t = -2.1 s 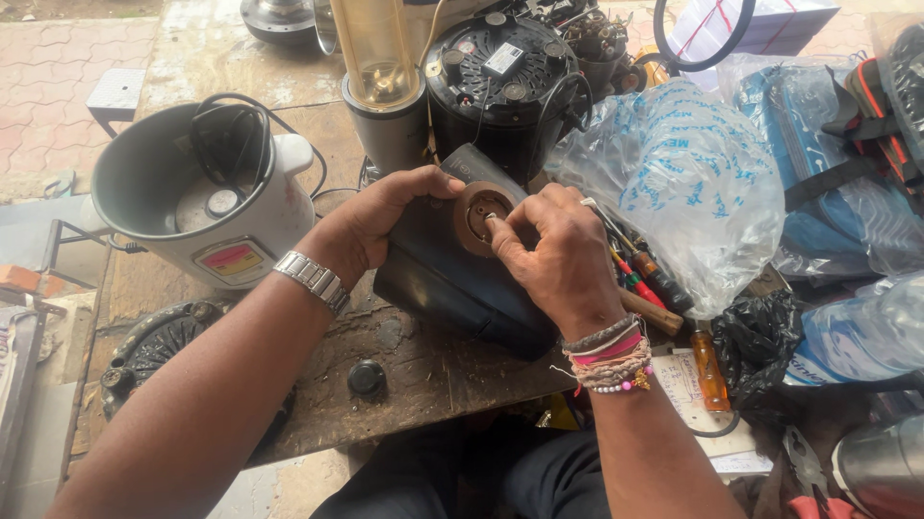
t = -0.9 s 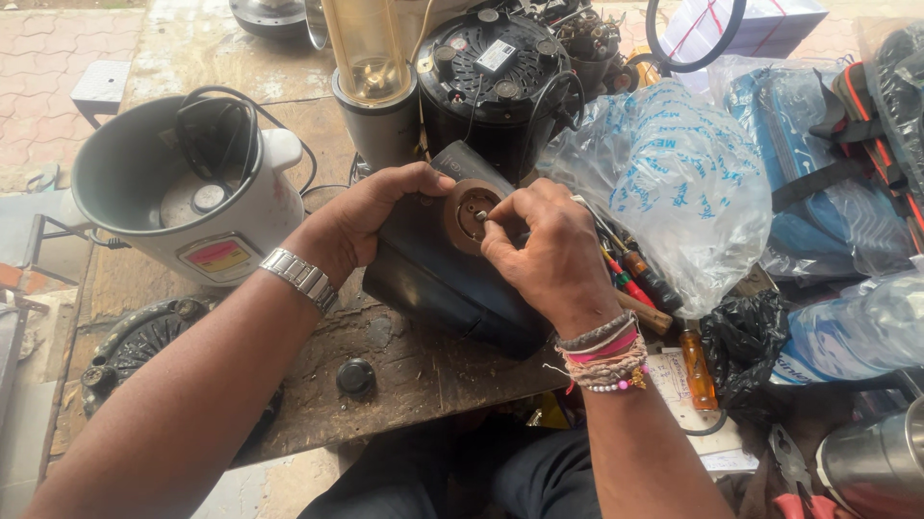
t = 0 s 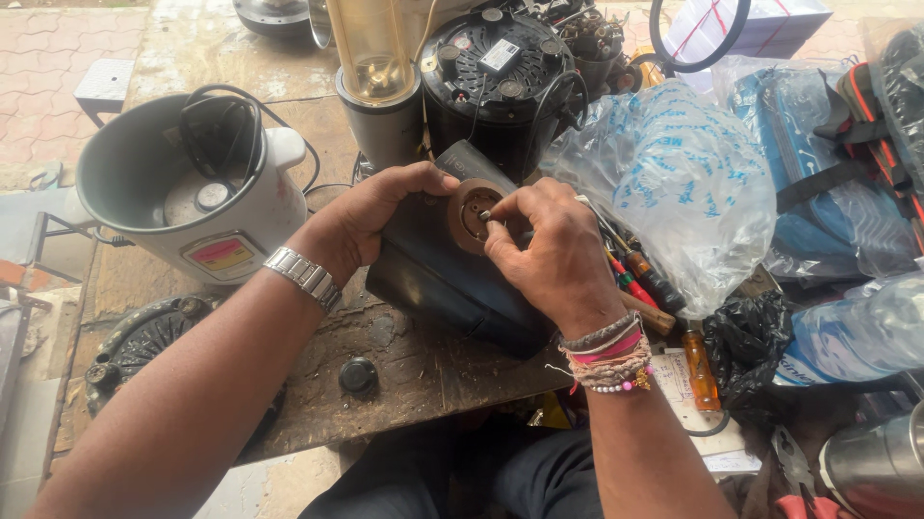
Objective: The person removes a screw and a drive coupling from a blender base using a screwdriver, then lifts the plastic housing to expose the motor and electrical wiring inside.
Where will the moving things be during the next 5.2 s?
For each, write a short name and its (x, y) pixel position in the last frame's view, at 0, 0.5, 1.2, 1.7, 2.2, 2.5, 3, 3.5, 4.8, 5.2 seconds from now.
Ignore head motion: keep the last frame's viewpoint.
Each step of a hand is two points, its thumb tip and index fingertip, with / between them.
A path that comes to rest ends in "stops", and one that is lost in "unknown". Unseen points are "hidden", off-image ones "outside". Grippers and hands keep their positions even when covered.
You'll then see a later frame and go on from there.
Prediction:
right hand: (492, 228)/(504, 216) (487, 221)/(509, 224) (492, 226)/(510, 221) (487, 223)/(512, 227) (471, 238)/(491, 235) (434, 382)/(430, 376) (423, 378)/(420, 377) (428, 381)/(419, 370) (477, 211)/(488, 198) (475, 209)/(488, 206)

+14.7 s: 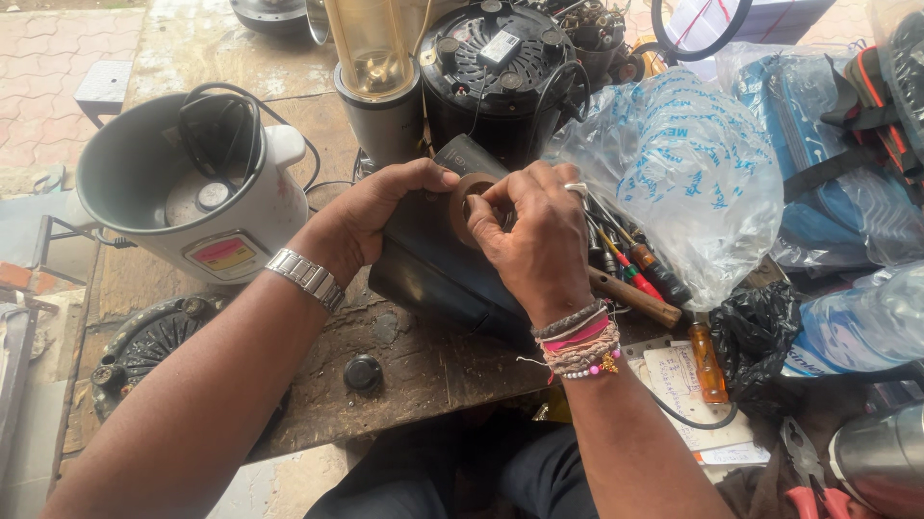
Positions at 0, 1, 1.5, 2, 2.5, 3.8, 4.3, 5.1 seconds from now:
screwdriver with black-taped orange handle: (644, 257) (644, 257) (642, 255) (660, 176) hidden hidden hidden hidden
right hand: (473, 203)/(494, 205) (635, 201)/(643, 199) (649, 279)/(655, 256) (667, 155)/(719, 115) (704, 155)/(819, 68) (641, 162)/(756, 76) (640, 171)/(752, 70) (564, 119)/outside

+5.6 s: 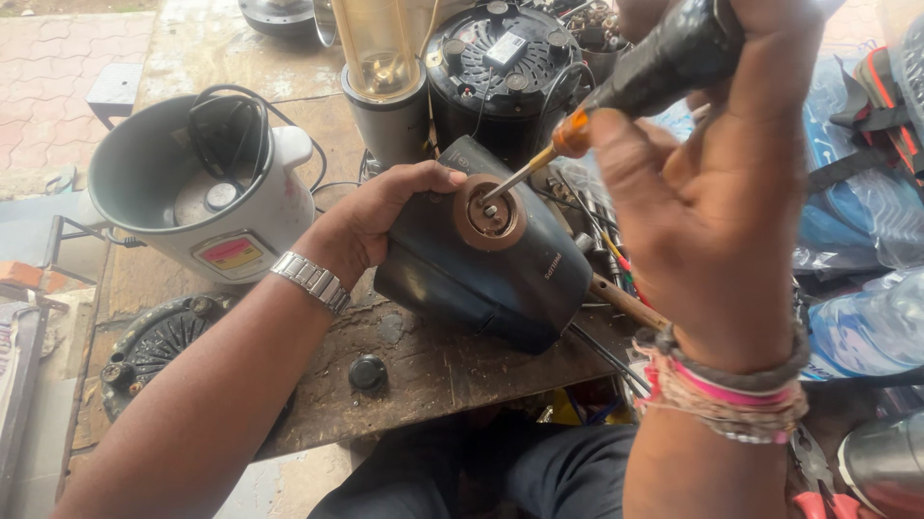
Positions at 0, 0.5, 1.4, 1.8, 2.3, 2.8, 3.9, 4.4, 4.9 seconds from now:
screwdriver with black-taped orange handle: (576, 133) (571, 132) (547, 122) (548, 132) (575, 124) (632, 153) (619, 151) (590, 154) (586, 151)
right hand: (579, 131)/(683, 16) (584, 127)/outside (556, 135)/(646, 22) (550, 128)/(654, 19) (588, 133)/(704, 31) (673, 149)/(805, 56) (626, 143)/(737, 34) (590, 147)/(707, 22) (590, 140)/(692, 41)

